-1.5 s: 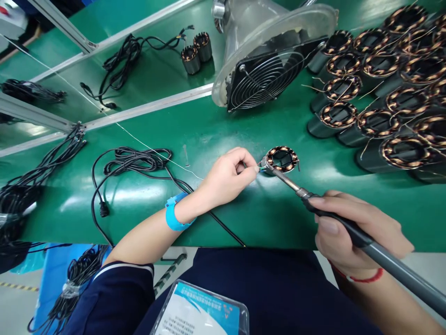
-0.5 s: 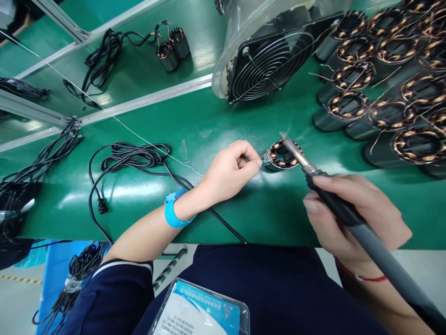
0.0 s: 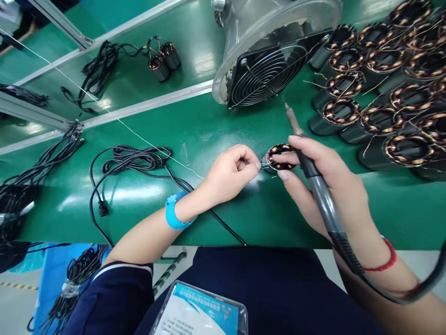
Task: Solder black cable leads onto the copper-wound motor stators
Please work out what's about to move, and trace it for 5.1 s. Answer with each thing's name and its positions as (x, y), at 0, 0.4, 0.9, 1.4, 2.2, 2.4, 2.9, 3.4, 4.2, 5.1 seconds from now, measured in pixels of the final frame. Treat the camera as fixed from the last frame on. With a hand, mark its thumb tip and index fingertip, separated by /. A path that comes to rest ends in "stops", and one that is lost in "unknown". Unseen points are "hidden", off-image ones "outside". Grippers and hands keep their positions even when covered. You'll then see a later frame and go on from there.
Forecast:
soldering iron: (317, 184) (311, 183) (317, 188) (312, 182) (352, 237) (350, 237) (351, 199) (311, 179) (306, 180) (345, 148)
copper-wound motor stator: (279, 158) (279, 157) (278, 158) (281, 157) (283, 158) (283, 158) (283, 158) (278, 156) (279, 167) (244, 150)
thin silver solder wire: (120, 120) (116, 118) (113, 119) (124, 118) (133, 124) (133, 125) (131, 123) (125, 119) (115, 106) (115, 106)
left hand: (256, 166)/(256, 169) (264, 164)/(262, 171) (252, 167)/(259, 173) (256, 166)/(257, 169) (254, 167)/(258, 170) (255, 166)/(258, 169) (256, 166)/(259, 169) (256, 166)/(258, 168) (271, 167)/(262, 168) (224, 126)/(224, 131)
right hand: (280, 172)/(287, 134) (275, 171)/(284, 135) (278, 174)/(283, 140) (279, 170)/(292, 134) (312, 215)/(304, 202) (309, 217)/(302, 203) (301, 178)/(316, 140) (280, 167)/(280, 136) (274, 173)/(277, 141) (310, 145)/(328, 105)

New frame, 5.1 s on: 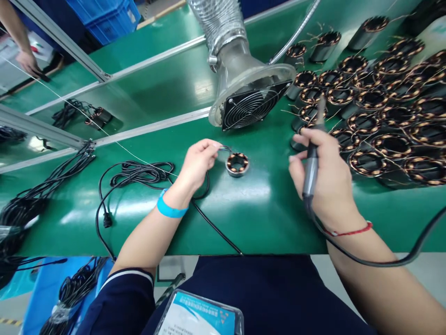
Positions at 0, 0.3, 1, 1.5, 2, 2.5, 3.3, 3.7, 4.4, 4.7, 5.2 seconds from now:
soldering iron: (312, 163) (309, 156) (280, 192) (283, 191) (288, 188) (302, 185) (315, 191) (305, 192) (305, 193) (334, 201) (329, 206)
copper-wound motor stator: (237, 165) (215, 153) stops
copper-wound motor stator: (301, 140) (298, 139) (257, 185) (262, 183) (267, 180) (274, 173) stops
thin silver solder wire: (122, 146) (122, 146) (122, 146) (122, 146) (122, 146) (122, 146) (122, 146) (122, 146) (121, 142) (125, 138) (135, 140)
left hand: (219, 146)/(220, 149) (199, 136)/(204, 141) (241, 186)/(237, 191) (256, 183)/(244, 191) (258, 194)/(251, 196) (241, 248)/(246, 232) (258, 196)/(249, 197) (258, 180)/(248, 189) (264, 187)/(255, 192) (255, 167)/(249, 173) (254, 166)/(250, 172)
right hand: (288, 161)/(295, 131) (290, 155)/(297, 131) (261, 194)/(255, 168) (259, 193)/(259, 169) (263, 188)/(267, 161) (275, 186)/(280, 154) (275, 189)/(287, 155) (266, 187)/(275, 158) (271, 186)/(280, 156) (296, 187)/(305, 162) (302, 192)/(300, 178)

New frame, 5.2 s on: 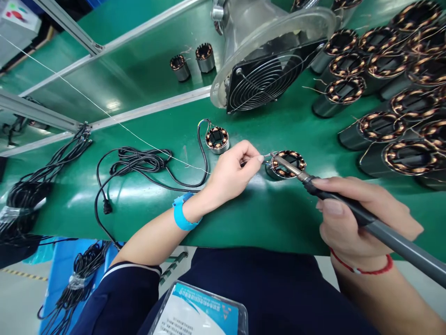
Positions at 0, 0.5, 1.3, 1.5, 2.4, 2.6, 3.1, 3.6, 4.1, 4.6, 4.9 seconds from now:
soldering iron: (361, 216) (359, 213) (344, 212) (339, 191) (351, 203) (365, 233) (357, 243) (351, 238) (360, 230) (354, 235) (347, 215)
thin silver solder wire: (125, 123) (127, 123) (125, 122) (122, 121) (126, 121) (136, 120) (135, 122) stops
left hand: (262, 157)/(256, 164) (261, 157)/(257, 163) (262, 156)/(257, 162) (257, 155)/(255, 158) (259, 166)/(256, 172) stops
right hand: (322, 194)/(324, 177) (320, 193)/(324, 175) (296, 193)/(315, 170) (295, 177)/(311, 141) (301, 181)/(321, 149) (315, 209)/(339, 189) (314, 218)/(310, 204) (313, 216)/(313, 199) (314, 209)/(324, 186) (314, 216)/(317, 194) (305, 197)/(320, 170)

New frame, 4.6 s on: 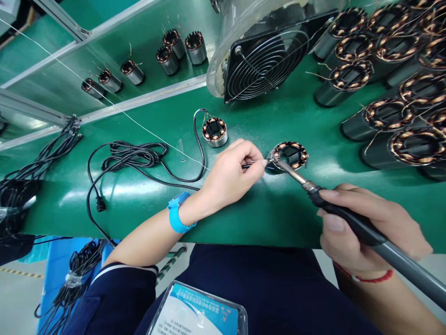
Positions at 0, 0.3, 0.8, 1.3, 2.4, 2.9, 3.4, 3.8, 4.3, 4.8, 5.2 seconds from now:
soldering iron: (364, 229) (357, 208) (329, 182) (311, 184) (321, 172) (343, 203) (372, 243) (378, 245) (371, 209) (330, 173) (308, 177)
copper-wound motor stator: (287, 157) (287, 157) (287, 157) (284, 156) (285, 157) (290, 158) (290, 158) (290, 158) (290, 158) (287, 158) (280, 166)
black power cable: (132, 155) (133, 156) (129, 155) (124, 157) (126, 158) (133, 158) (136, 158) (134, 159) (131, 158) (123, 156) (121, 155)
thin silver solder wire: (124, 113) (123, 112) (118, 109) (111, 108) (122, 107) (134, 108) (135, 112) (134, 111) (129, 109) (110, 118) (110, 118)
right hand: (318, 209)/(323, 185) (308, 190)/(329, 159) (284, 172)/(304, 132) (275, 170)/(285, 136) (285, 162)/(301, 124) unknown

